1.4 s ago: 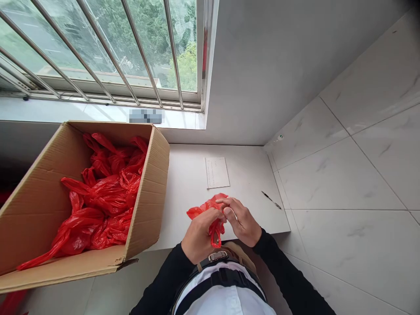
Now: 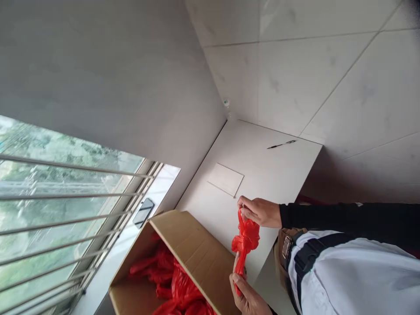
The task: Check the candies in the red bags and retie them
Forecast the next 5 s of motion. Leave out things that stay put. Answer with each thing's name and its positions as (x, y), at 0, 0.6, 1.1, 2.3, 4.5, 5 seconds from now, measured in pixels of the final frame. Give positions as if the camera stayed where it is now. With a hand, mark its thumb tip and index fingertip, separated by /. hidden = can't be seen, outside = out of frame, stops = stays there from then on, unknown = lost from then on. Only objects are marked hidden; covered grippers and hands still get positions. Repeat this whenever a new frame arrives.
small red plastic candy bag: (247, 234) (240, 235) (229, 259) outside hidden hidden
left hand: (240, 275)/(252, 257) (211, 264)/(225, 269) (233, 280)/(234, 285) (208, 314)/(207, 309) outside outside
right hand: (242, 210)/(241, 212) (245, 195)/(247, 194) (244, 221)/(237, 210) (272, 217)/(272, 216) outside unknown

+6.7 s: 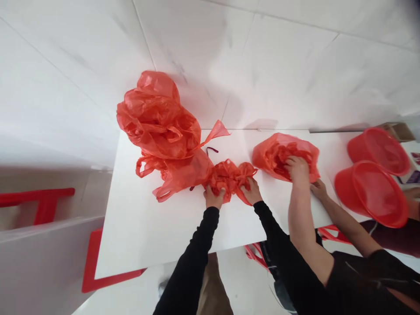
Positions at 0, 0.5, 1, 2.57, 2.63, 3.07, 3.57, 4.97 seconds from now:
red plastic bag of wrapped candies: (245, 181) (216, 246) (188, 250) hidden hidden hidden hidden hidden
knotted red bag with long handle: (228, 175) (221, 215) (203, 214) hidden hidden hidden outside outside
round knotted red plastic bag: (219, 183) (201, 227) (184, 233) hidden hidden hidden hidden hidden
left hand: (223, 187)/(210, 182) (205, 244)/(203, 232) (186, 253)/(185, 242) unknown
right hand: (288, 155)/(285, 154) (308, 175)/(297, 169) (188, 252)/(187, 245) unknown

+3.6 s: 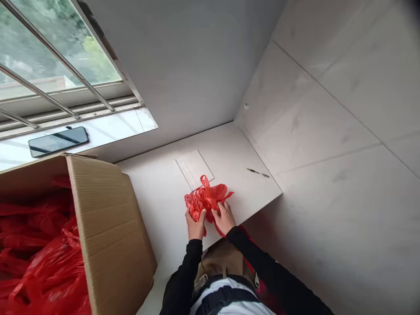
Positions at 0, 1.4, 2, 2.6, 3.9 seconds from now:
red plastic bag of wrapped candies: (217, 198) (225, 193) (223, 194) (220, 199) (226, 203)
knotted red bag with long handle: (204, 195) (199, 185) (192, 199) stops
round knotted red plastic bag: (194, 203) (168, 199) stops
left hand: (203, 210)/(190, 205) (201, 193)/(197, 180) (217, 205)/(218, 201) (209, 209)/(209, 203) (216, 209)/(216, 206)
right hand: (215, 211)/(214, 205) (231, 191)/(232, 195) (228, 199)/(229, 200) (234, 196)/(231, 193) (239, 197)/(238, 200)

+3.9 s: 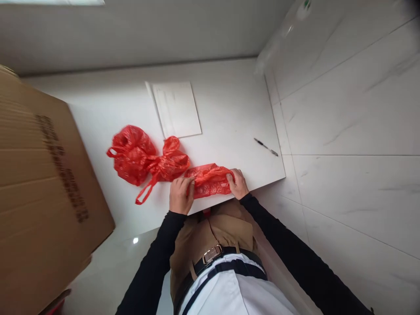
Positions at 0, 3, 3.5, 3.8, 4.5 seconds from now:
red plastic bag of wrapped candies: (210, 180) (221, 222) (217, 195) (222, 199) (208, 234)
left hand: (194, 184)/(196, 180) (183, 246)/(176, 237) (186, 196)/(183, 191) (198, 199)/(191, 191) (187, 245)/(183, 228)
right hand: (229, 174)/(226, 178) (242, 224)/(234, 215) (237, 174)/(232, 172) (244, 181)/(243, 172) unknown

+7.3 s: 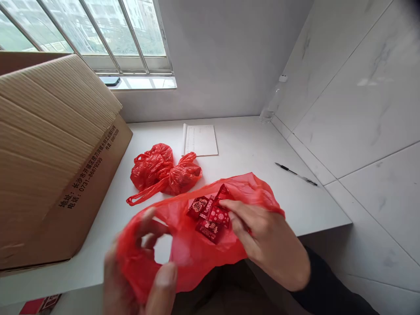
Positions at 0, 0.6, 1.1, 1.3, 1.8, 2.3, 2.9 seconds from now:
red plastic bag of wrapped candies: (200, 229) (192, 218) (158, 195) (184, 199) (184, 191) (185, 192) (165, 192)
left hand: (169, 252)/(143, 222) (128, 200)/(137, 195) (208, 188)/(207, 177) (187, 182)/(190, 186) (186, 168)/(200, 174) (178, 175)/(186, 178) (174, 186)/(182, 185)
right hand: (236, 215)/(223, 199) (264, 175)/(261, 163) (197, 171)/(177, 164) (196, 186)/(171, 150) (181, 179)/(178, 173) (182, 166)/(175, 160) (175, 176)/(167, 164)

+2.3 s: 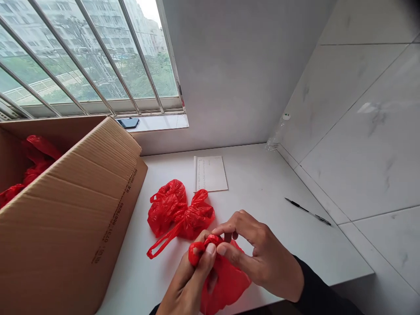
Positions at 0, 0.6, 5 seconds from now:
red plastic bag of wrapped candies: (223, 276) (207, 276) outside
left hand: (212, 251)/(214, 242) (211, 264)/(216, 261) outside/(10, 267)
right hand: (220, 251)/(212, 240) (214, 260)/(204, 244) unknown

